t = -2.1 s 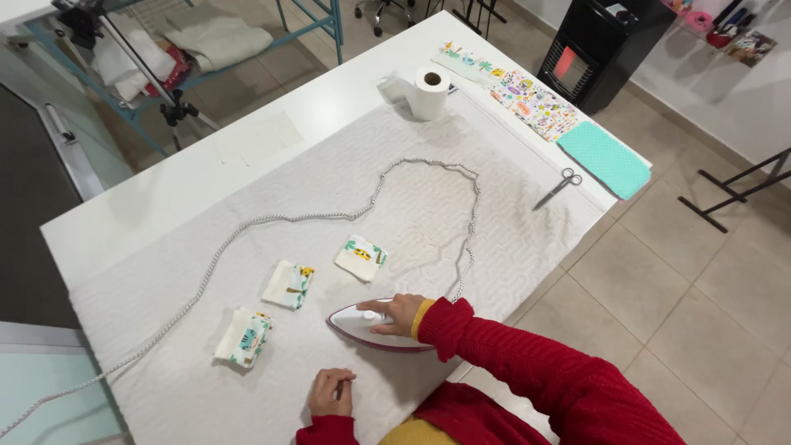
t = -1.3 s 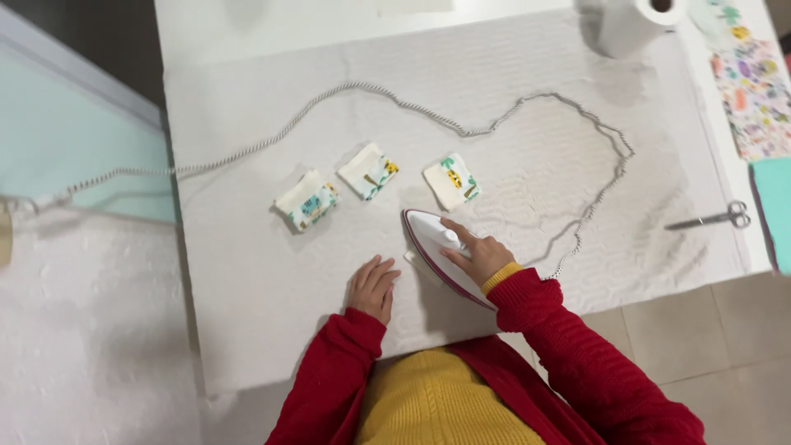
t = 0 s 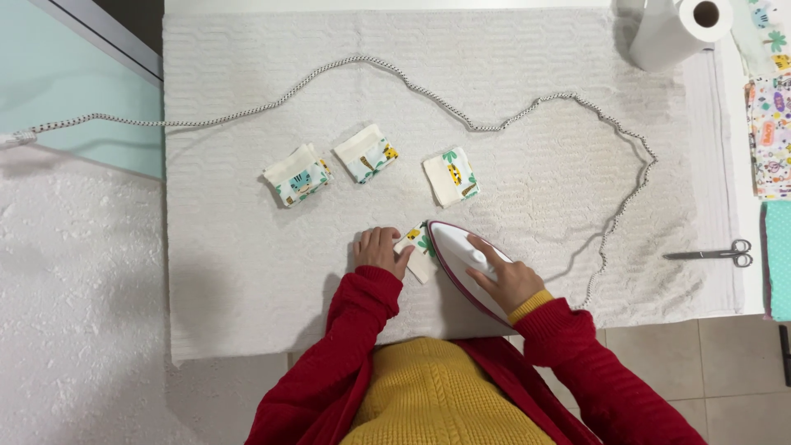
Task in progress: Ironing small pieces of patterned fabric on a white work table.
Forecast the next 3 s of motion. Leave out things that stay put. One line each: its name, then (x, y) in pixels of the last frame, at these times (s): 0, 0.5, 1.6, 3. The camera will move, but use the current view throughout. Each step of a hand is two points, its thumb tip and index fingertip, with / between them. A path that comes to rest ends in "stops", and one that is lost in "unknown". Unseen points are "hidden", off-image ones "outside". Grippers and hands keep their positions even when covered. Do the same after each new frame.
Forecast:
white and magenta iron: (472, 269) (526, 249) (525, 245) (477, 270)
fabric square with green palm print: (419, 251) (423, 253) (454, 177) (442, 178)
left hand: (410, 249)/(395, 239) (414, 253)/(400, 241) (468, 191)/(462, 153) (391, 284)/(391, 280)
right hand: (469, 271)/(474, 234) (522, 246)/(535, 213) (522, 240)/(534, 208) (475, 282)/(469, 240)

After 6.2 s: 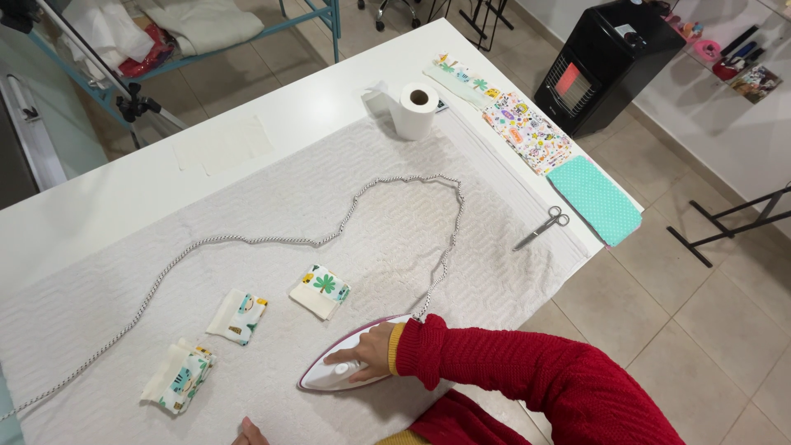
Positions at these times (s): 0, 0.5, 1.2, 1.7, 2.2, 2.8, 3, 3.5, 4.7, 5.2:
right hand: (351, 382)/(325, 359) (350, 380)/(326, 356) (351, 379)/(327, 356) (351, 379)/(327, 355) (351, 380)/(328, 355) (348, 381)/(322, 357) (357, 388)/(331, 360) (374, 386)/(347, 360) (343, 379)/(325, 344) (362, 383)/(341, 353)

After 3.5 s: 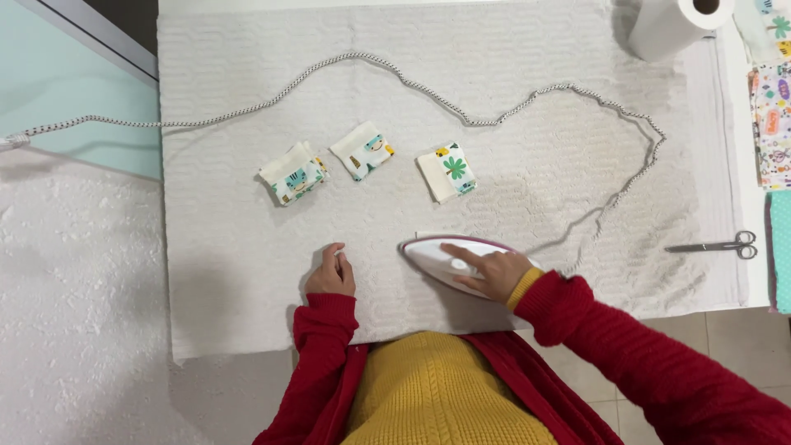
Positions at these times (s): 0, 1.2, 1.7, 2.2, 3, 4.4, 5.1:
white and magenta iron: (460, 265) (437, 253) (453, 260) (499, 271) (480, 249) (435, 242) (435, 230)
fabric square with jungle print: hidden hidden hidden (446, 252) (421, 251) stops
left hand: (341, 257)/(340, 247) (338, 256)/(338, 247) (367, 240)/(365, 229) (426, 241)/(422, 226) (422, 279)/(420, 269) (372, 252)/(369, 264) (374, 252)/(371, 264)
right hand: (453, 287)/(438, 249) (428, 264)/(426, 222) (442, 277)/(436, 240) (495, 276)/(501, 237) (475, 259)/(479, 219) (415, 252)/(417, 216) (418, 236)/(422, 204)

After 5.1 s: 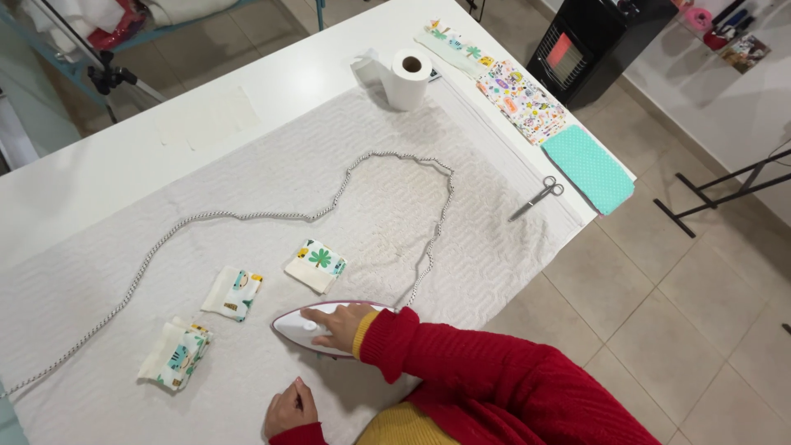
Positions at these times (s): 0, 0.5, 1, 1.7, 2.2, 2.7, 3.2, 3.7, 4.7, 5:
white and magenta iron: (329, 329) (334, 335) (340, 337) (335, 353) (341, 343) (344, 349) (369, 332) (420, 323) (358, 342) (355, 343)
fabric square with jungle print: (316, 358) (316, 358) (316, 358) (316, 358) (316, 358) (316, 358) (316, 358) (342, 346) (332, 361) (332, 361)
left hand: (299, 380)/(303, 393) (300, 377)/(304, 395) (319, 386)/(306, 414) (321, 391)/(307, 419) (320, 390)/(308, 419) (321, 387)/(309, 418) (316, 364)/(306, 371) (335, 325)/(326, 323) (316, 388)/(315, 407) (314, 386)/(314, 409)
right hand: (314, 345)/(308, 314) (318, 349)/(309, 316) (333, 343)/(324, 310) (332, 366)/(319, 331) (335, 355)/(323, 318) (342, 358)/(332, 325) (366, 338)/(357, 305) (416, 324)/(407, 289) (355, 357)/(340, 320) (351, 357)/(336, 322)

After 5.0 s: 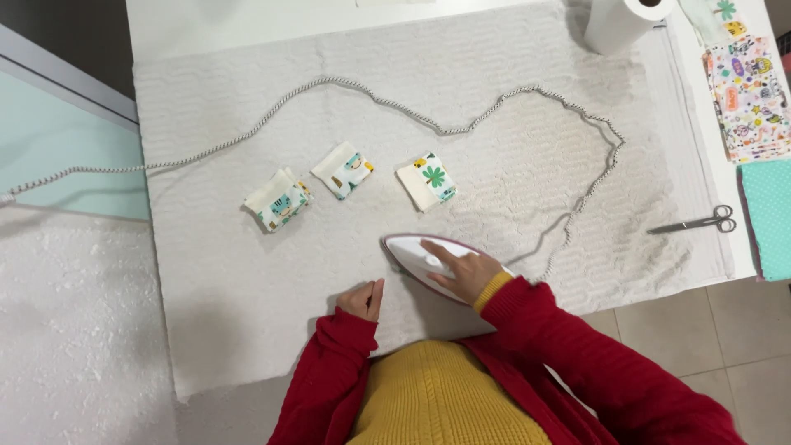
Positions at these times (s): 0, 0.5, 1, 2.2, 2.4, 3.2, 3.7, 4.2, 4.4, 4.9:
white and magenta iron: (435, 266) (429, 267) (438, 261) (517, 254) (517, 254) (518, 255) (518, 256) (510, 260) (477, 256) (430, 280)
fabric square with jungle print: (407, 271) (407, 271) (407, 271) (427, 267) (445, 191) (439, 183) (425, 181) stops
fabric square with teal animal print: (342, 171) (342, 171) (342, 171) (342, 171) (342, 171) (342, 171) (349, 169) (408, 241) (418, 259) hidden
left hand: (379, 282)/(371, 301) (381, 282)/(373, 300) (379, 279)/(372, 297) (424, 257)/(422, 250) (434, 202)/(437, 201) (424, 181)/(426, 181) (363, 186)/(359, 176) (398, 259)/(399, 258) (408, 294)/(411, 283) (341, 305)/(339, 302)
right hand: (426, 276)/(425, 238) (422, 284)/(419, 244) (432, 272)/(432, 236) (515, 253)/(522, 218) (515, 254)/(523, 219) (516, 254)/(524, 220) (516, 255)/(523, 219) (510, 259)/(515, 221) (479, 272)/(479, 229) (428, 299)/(414, 260)

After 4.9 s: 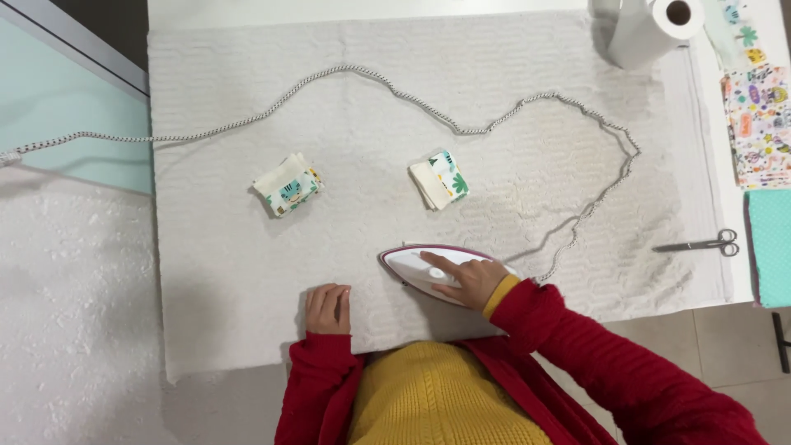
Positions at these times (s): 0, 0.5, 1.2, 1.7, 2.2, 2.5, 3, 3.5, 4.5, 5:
white and magenta iron: (439, 272) (433, 262) (442, 271) (440, 270) (441, 266) (441, 264) (444, 268) (476, 265) (429, 261) (495, 268)
fabric square with teal animal print: hidden hidden hidden hidden hidden hidden hidden (426, 294) (426, 294) (452, 282)
left hand: (345, 290)/(344, 288) (337, 280)/(337, 277) (330, 274)/(331, 268) (328, 274)/(330, 270) (330, 275)/(330, 271) (331, 277)/(331, 272) (335, 284)/(337, 280) (341, 290)/(344, 283) (336, 291)/(340, 284) (412, 246)/(405, 227)
right hand: (435, 291)/(424, 250) (424, 282)/(415, 241) (432, 289)/(418, 251) (432, 289)/(419, 249) (431, 282)/(421, 244) (431, 283)/(423, 245) (434, 286)/(423, 248) (470, 272)/(468, 234) (420, 272)/(420, 232) (492, 275)/(491, 235)

